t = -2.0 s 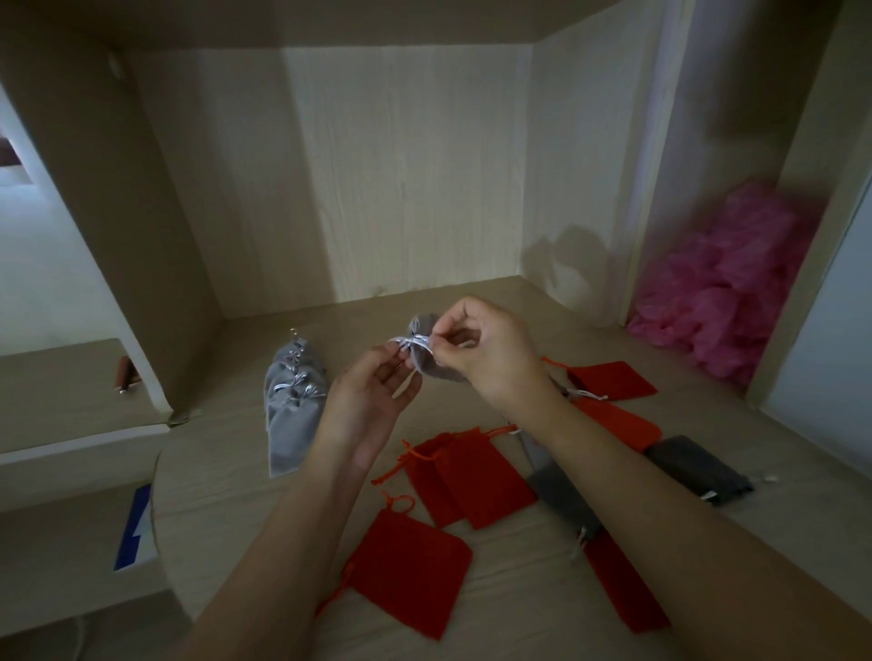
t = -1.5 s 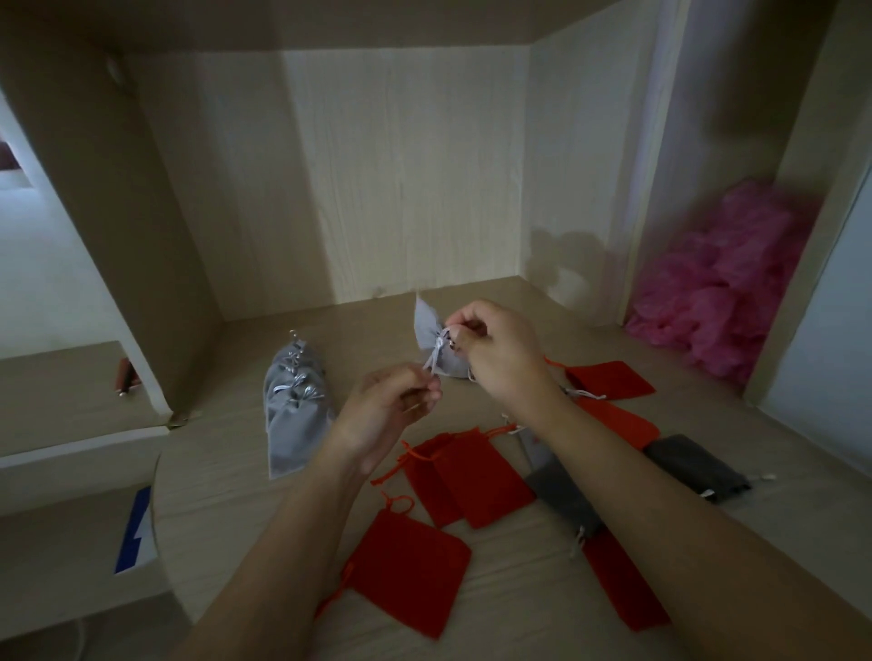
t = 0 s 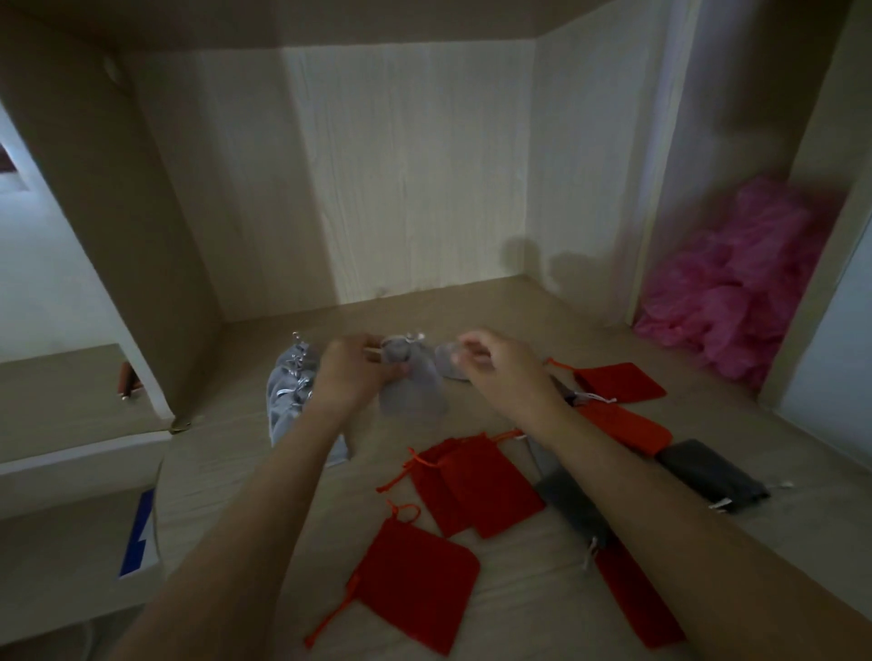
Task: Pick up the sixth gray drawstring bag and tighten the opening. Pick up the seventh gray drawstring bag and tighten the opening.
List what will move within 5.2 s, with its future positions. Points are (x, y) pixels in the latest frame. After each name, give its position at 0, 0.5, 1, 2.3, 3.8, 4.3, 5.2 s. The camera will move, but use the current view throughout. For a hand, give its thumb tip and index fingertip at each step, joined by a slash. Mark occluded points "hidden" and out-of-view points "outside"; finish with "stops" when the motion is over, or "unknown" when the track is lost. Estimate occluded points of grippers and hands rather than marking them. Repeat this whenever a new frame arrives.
gray drawstring bag: (411, 382) (387, 371) (363, 349) stops
gray drawstring bag: (451, 363) (451, 363) (451, 363) (474, 362) (404, 367) (442, 433) (453, 406)
left hand: (409, 367)/(395, 355) (370, 352)/(364, 341) (393, 366)/(387, 380) (440, 341)/(465, 342) (300, 330)/(322, 313) (443, 369)/(466, 389) (429, 372)/(443, 368)
right hand: (452, 353)/(454, 339) (474, 398)/(472, 376) (471, 398)/(471, 376) (496, 325)/(476, 326) (497, 325)/(480, 311) (438, 353)/(430, 347) (446, 363)/(445, 365)

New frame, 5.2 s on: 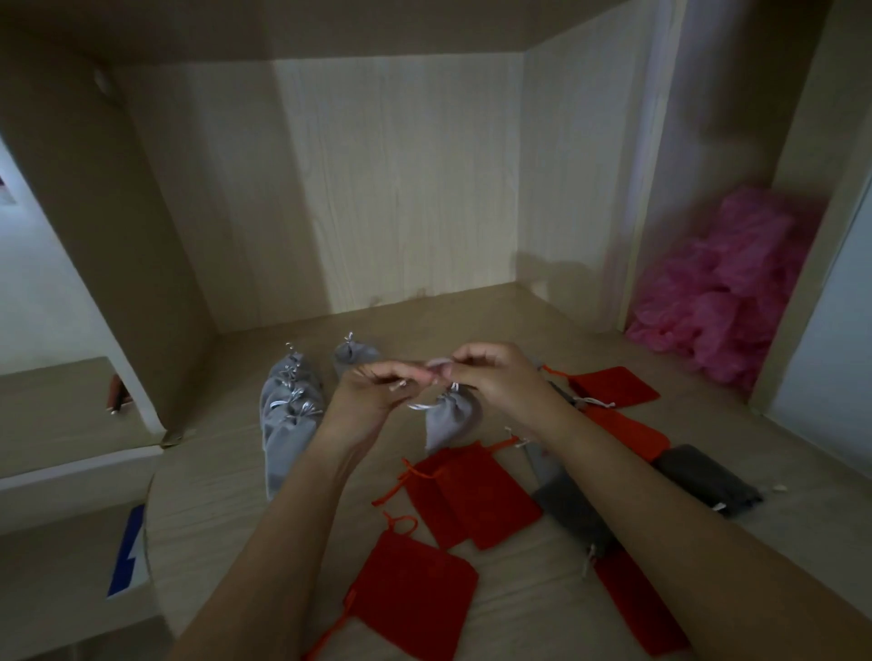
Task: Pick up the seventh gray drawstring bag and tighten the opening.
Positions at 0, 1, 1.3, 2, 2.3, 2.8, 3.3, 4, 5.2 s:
gray drawstring bag: (448, 416) (458, 412) (462, 412) (462, 409) (442, 346) (491, 411) (488, 406) (471, 405) (460, 400)
left hand: (425, 382)/(439, 377) (438, 372)/(452, 353) (439, 371)/(452, 349) (407, 349)/(408, 382) (395, 366)/(395, 371) (435, 406)/(442, 413) (451, 421)/(463, 419) (433, 374)/(438, 369) (419, 359)/(435, 352)
right hand: (441, 372)/(440, 374) (455, 357)/(448, 348) (456, 347)/(449, 345) (480, 336)/(480, 338) (489, 333)/(490, 340) (488, 386)/(483, 390) (484, 380)/(486, 387) (461, 366)/(457, 376) (436, 361)/(422, 345)

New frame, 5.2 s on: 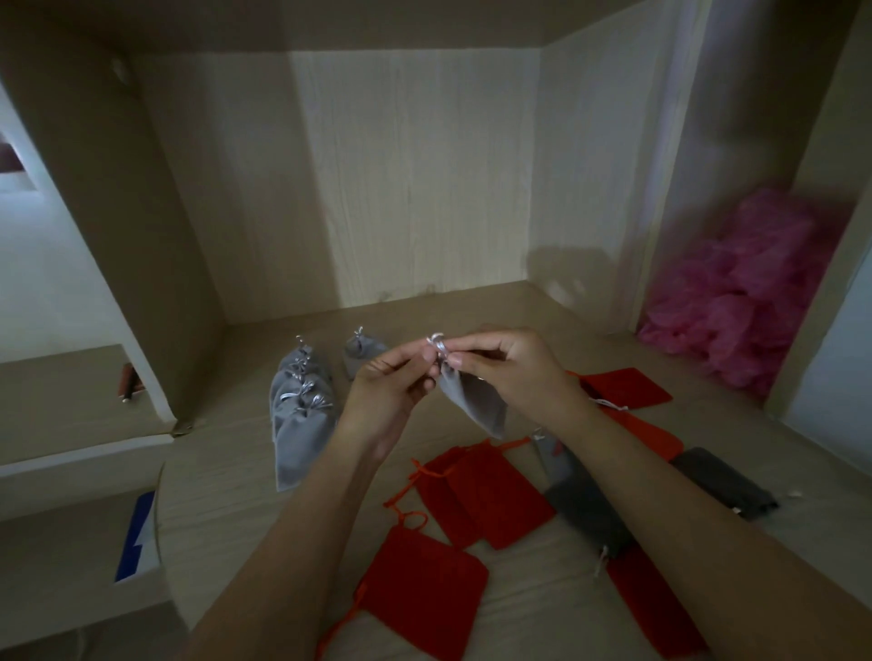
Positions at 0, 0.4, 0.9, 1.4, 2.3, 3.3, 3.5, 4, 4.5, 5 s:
gray drawstring bag: (473, 397) (474, 402) (469, 393) (465, 389) (482, 431) (433, 389) (445, 394) (469, 422) (468, 404) (476, 396)
left hand: (432, 355)/(449, 348) (452, 373)/(464, 383) (446, 366)/(460, 362) (450, 379)/(458, 364) (431, 417)/(434, 409) (400, 341)/(408, 336) (418, 342)/(426, 342) (439, 390)/(454, 383) (444, 372)/(459, 377) (444, 355)/(460, 369)
right hand: (450, 357)/(436, 340) (445, 368)/(433, 352) (447, 362)/(443, 334) (460, 363)/(454, 358) (479, 361)/(509, 384) (467, 354)/(461, 362) (460, 348)/(454, 355) (442, 369)/(437, 366) (456, 355)/(430, 354) (458, 349)/(446, 343)

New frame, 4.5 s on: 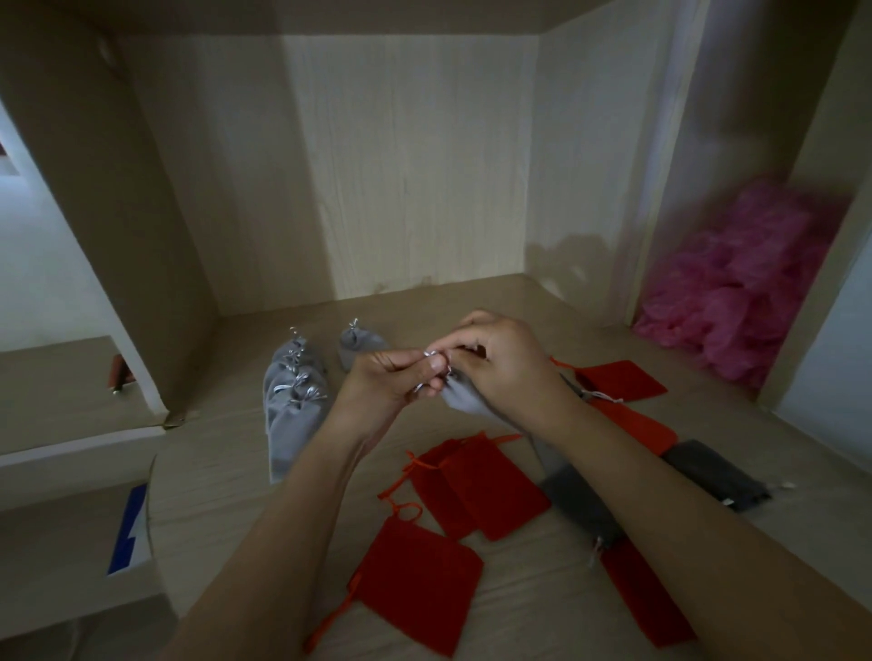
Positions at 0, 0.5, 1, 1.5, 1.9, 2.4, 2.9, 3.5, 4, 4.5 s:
gray drawstring bag: (463, 395) (472, 388) (487, 403) (476, 392) (465, 394) (470, 406) (472, 425) (462, 404) (455, 392) (461, 369)
left hand: (440, 364)/(454, 368) (440, 346)/(456, 361) (440, 343)/(452, 370) (442, 340)/(449, 368) (438, 336)/(451, 362) (440, 352)/(456, 368) (452, 384)/(455, 374) (438, 346)/(440, 340) (440, 342)/(440, 337) (436, 335)/(430, 334)
right hand: (452, 347)/(426, 345) (454, 341)/(441, 334) (447, 367)/(453, 354) (444, 359)/(456, 356) (438, 361)/(446, 364) (445, 361)/(444, 362) (466, 371)/(466, 386) (449, 347)/(458, 359) (450, 343)/(453, 343) (465, 331)/(462, 330)

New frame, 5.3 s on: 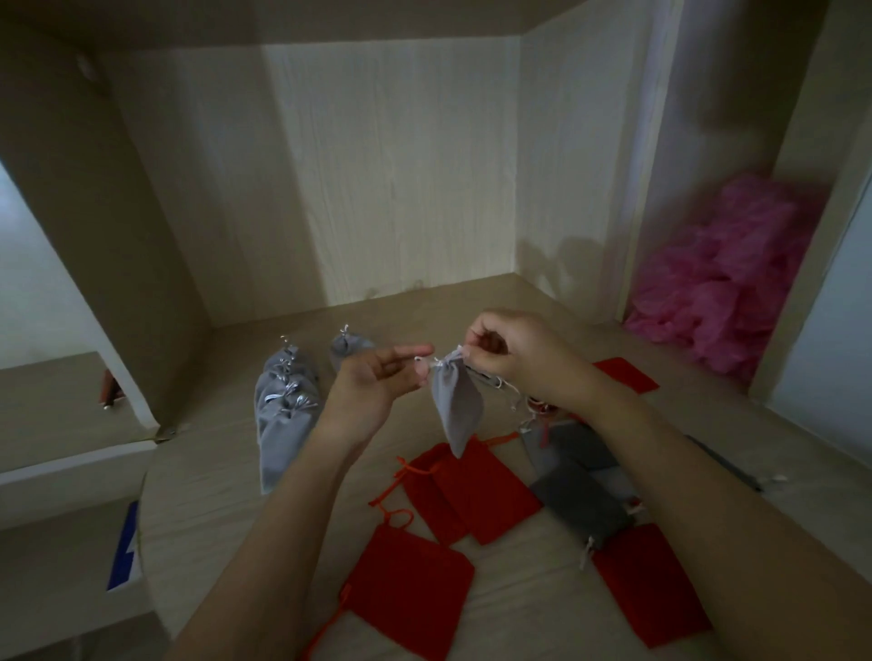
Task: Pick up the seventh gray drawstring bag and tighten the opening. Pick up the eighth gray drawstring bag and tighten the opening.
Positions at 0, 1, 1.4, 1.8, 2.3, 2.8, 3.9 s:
gray drawstring bag: (456, 401) (482, 399) (483, 386) (492, 395) (385, 366) (371, 360) (343, 359)
gray drawstring bag: hidden hidden hidden hidden (493, 360) (486, 372) (428, 375)
left hand: (423, 367)/(430, 349) (448, 382)/(458, 359) (439, 366)/(446, 339) (449, 386)/(459, 363) (347, 371)/(352, 375) (355, 348)/(341, 352) (358, 344)/(394, 343)
right hand: (464, 352)/(468, 355) (480, 353)/(488, 349) (474, 341)/(487, 340) (468, 341)/(467, 343) (499, 383)/(495, 370) (503, 387)/(511, 401) (453, 333)/(457, 344)

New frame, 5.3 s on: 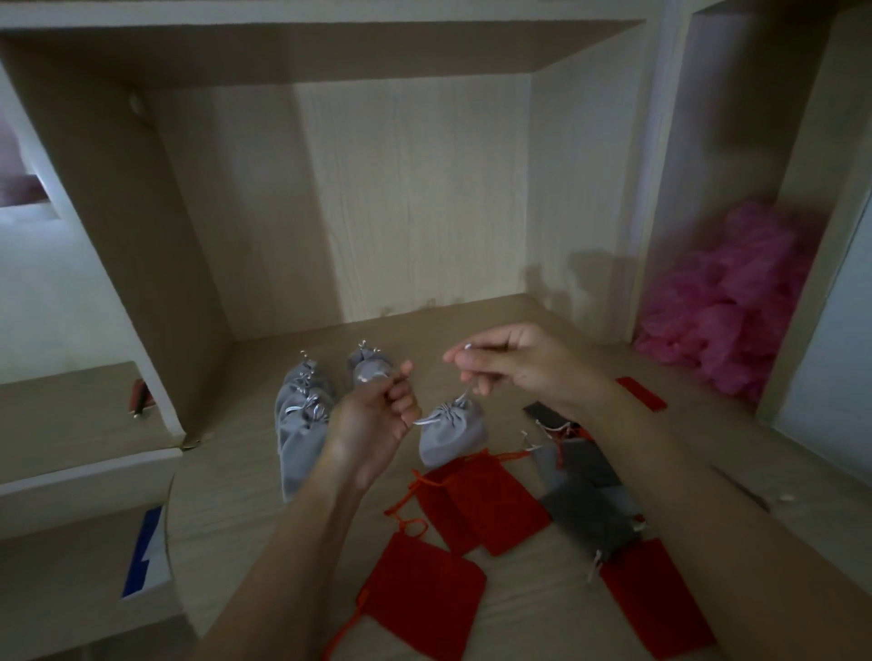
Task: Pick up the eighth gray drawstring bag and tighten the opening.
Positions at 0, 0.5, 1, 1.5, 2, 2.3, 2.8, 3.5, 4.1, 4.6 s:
gray drawstring bag: (451, 432) (453, 482) (447, 470) (449, 435) (462, 467) (463, 461) (519, 406) (498, 410) (482, 414) (466, 401)
left hand: (396, 373)/(412, 370) (458, 423)/(473, 434) (446, 391)/(461, 407) (402, 360)/(418, 378) (422, 386)/(423, 383) (420, 375)/(424, 388) (461, 396)/(462, 416) (470, 437)/(462, 448) (456, 427)/(460, 431) (448, 413)/(448, 417)
right hand: (457, 361)/(445, 358) (429, 405)/(415, 391) (427, 372)/(423, 360) (430, 383)/(425, 393) (426, 395)/(424, 386) (442, 366)/(434, 368) (539, 311)/(530, 328) (484, 329)/(481, 341) (494, 387)/(492, 391) (493, 377)/(489, 386)

